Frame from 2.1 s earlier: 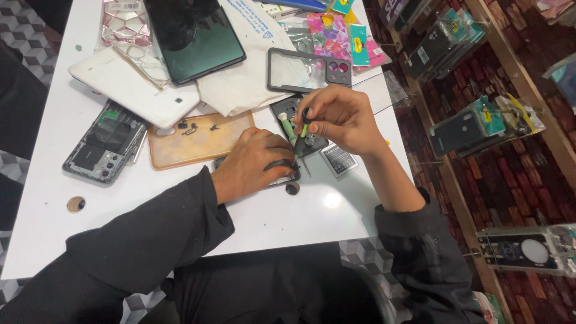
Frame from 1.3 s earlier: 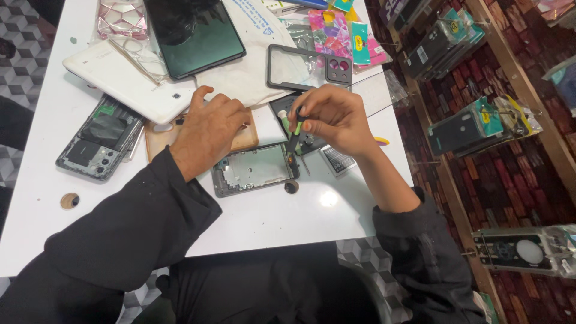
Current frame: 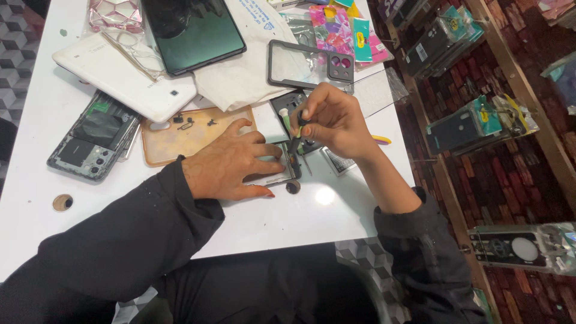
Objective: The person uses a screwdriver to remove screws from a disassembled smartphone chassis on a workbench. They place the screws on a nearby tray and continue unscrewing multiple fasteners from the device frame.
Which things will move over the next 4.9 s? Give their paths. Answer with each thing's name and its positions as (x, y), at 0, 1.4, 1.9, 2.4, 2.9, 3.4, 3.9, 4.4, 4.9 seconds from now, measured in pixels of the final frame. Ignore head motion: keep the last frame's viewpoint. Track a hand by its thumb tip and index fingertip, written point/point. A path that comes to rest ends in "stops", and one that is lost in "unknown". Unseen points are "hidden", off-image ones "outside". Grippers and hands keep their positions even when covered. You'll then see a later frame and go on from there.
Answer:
black and green screwdriver: (298, 135) (296, 127) (290, 144) (294, 146) (294, 144) (293, 141) (293, 135) (313, 126) (297, 97)
left hand: (269, 199)/(280, 173) (266, 191)/(281, 178) (269, 202)/(284, 190) (272, 204)/(285, 186) (272, 203)/(285, 178) (272, 202)/(287, 178) (285, 201)/(292, 176) (289, 180)/(293, 170) (277, 176)/(285, 172)
right hand: (301, 133)/(310, 117) (296, 129)/(302, 103) (295, 148)/(295, 123) (300, 148)/(305, 127) (299, 149)/(306, 124) (299, 143)/(303, 120) (294, 146)/(299, 112) (315, 121)/(328, 82) (290, 88)/(316, 63)

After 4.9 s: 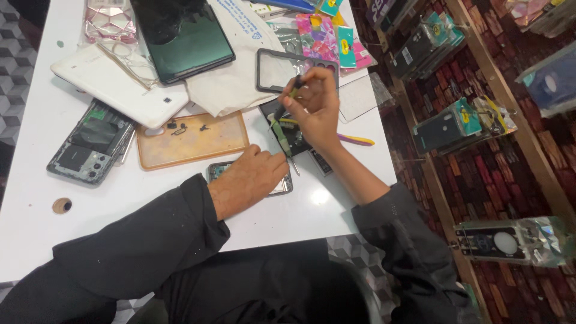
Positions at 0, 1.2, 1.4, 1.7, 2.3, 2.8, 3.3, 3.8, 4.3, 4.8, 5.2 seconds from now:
black and green screwdriver: (286, 102) (265, 103) (266, 100) (265, 98) (259, 98) (261, 96) (282, 109) (274, 125) (277, 136) (290, 148) (290, 145)
left hand: (269, 178)/(276, 173) (273, 174)/(278, 167) (273, 176)/(275, 168) (277, 178)/(277, 170) (271, 175)/(274, 165) (275, 177)/(278, 169) (273, 196)/(252, 178) (273, 197)/(252, 179) (276, 197)/(255, 179) (273, 193)/(249, 183) (280, 182)/(275, 169)
right hand: (279, 93)/(303, 70) (261, 116)/(263, 79) (261, 115)/(266, 74) (260, 115)/(265, 73) (257, 116)/(258, 76) (257, 113)/(260, 69) (270, 121)/(277, 64) (272, 141)/(269, 92) (278, 148)/(277, 111) (297, 148)/(300, 133) (298, 143)/(297, 127)

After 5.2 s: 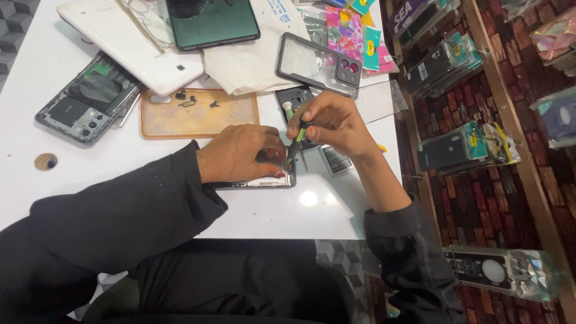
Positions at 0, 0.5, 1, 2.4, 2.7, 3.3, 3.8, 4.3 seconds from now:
black and green screwdriver: (299, 139) (295, 141) (319, 118) (317, 112) (318, 113) (312, 125) (305, 129) (302, 131)
left hand: (280, 176)/(277, 162) (283, 168)/(284, 163) (286, 167)/(284, 162) (273, 167)/(283, 156) (274, 167)/(282, 157) (276, 163)/(286, 150) (287, 187)/(284, 164) (288, 188)/(286, 165)
right hand: (307, 138)/(309, 122) (303, 144)/(307, 128) (328, 110)/(338, 87) (326, 100)/(336, 77) (326, 100)/(337, 76) (319, 117)/(328, 97) (311, 126)/(319, 108) (307, 131)/(314, 112)

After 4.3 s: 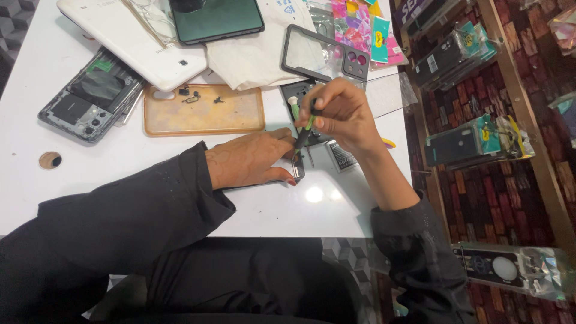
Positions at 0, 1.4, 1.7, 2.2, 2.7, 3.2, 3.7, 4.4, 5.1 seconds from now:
black and green screwdriver: (308, 127) (292, 145) (294, 141) (292, 142) (302, 138) (303, 146) (298, 156) (303, 151) (295, 164)
right hand: (313, 126)/(320, 107) (294, 148)/(289, 126) (291, 150)/(289, 121) (296, 149)/(291, 123) (294, 155)/(308, 123) (301, 160)/(312, 135) (298, 166)/(307, 145) (305, 162)/(306, 138) (302, 166)/(297, 153)

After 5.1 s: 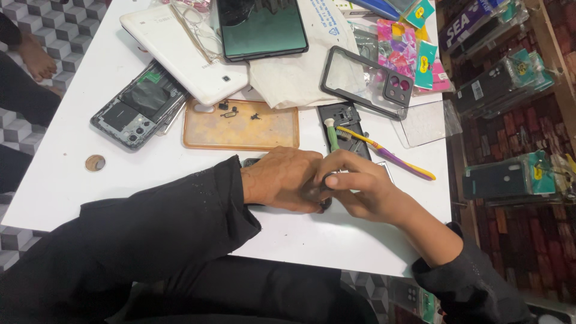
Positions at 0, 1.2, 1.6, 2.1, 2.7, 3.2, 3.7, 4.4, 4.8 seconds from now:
black and green screwdriver: (324, 186) (364, 152) (366, 140) (354, 133) (338, 132) (327, 144) (325, 148) stops
left hand: (317, 209)/(314, 186) (309, 217)/(317, 190) (305, 210)/(309, 206) (303, 169)/(298, 164) (267, 161)/(265, 142) (269, 178)/(274, 153) stops
right hand: (330, 188)/(329, 177) (359, 156)/(392, 138) (363, 145)/(394, 124) (353, 141)/(372, 113) (326, 143)/(352, 115) (313, 157)/(342, 132) (311, 161)/(338, 138) stops

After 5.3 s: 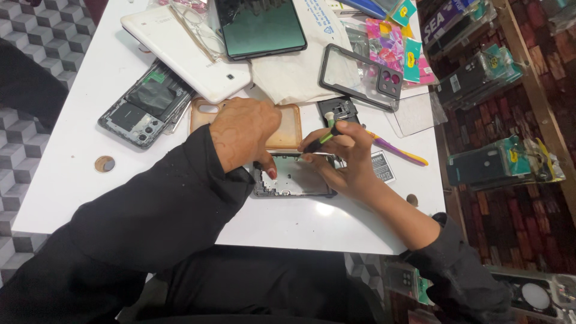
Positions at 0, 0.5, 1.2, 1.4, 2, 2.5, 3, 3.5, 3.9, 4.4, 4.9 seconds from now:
black and green screwdriver: (321, 140) (325, 148) (320, 147) (315, 152) (318, 143) (318, 143) (318, 144) (318, 144) (318, 145) (321, 144) (322, 143)
smartphone chassis with silver plate: (292, 176) (300, 185) stops
orange phone case tray: (246, 126) (247, 139) stops
left hand: (268, 176)/(258, 137) (270, 168)/(262, 143) (231, 108)/(222, 97) (217, 107)/(208, 89) (233, 117)/(229, 100) (236, 125)/(228, 114) (255, 116)/(257, 111) (262, 125)/(263, 128) (276, 131)/(287, 130) (284, 148)/(283, 139) (260, 115)/(272, 117)

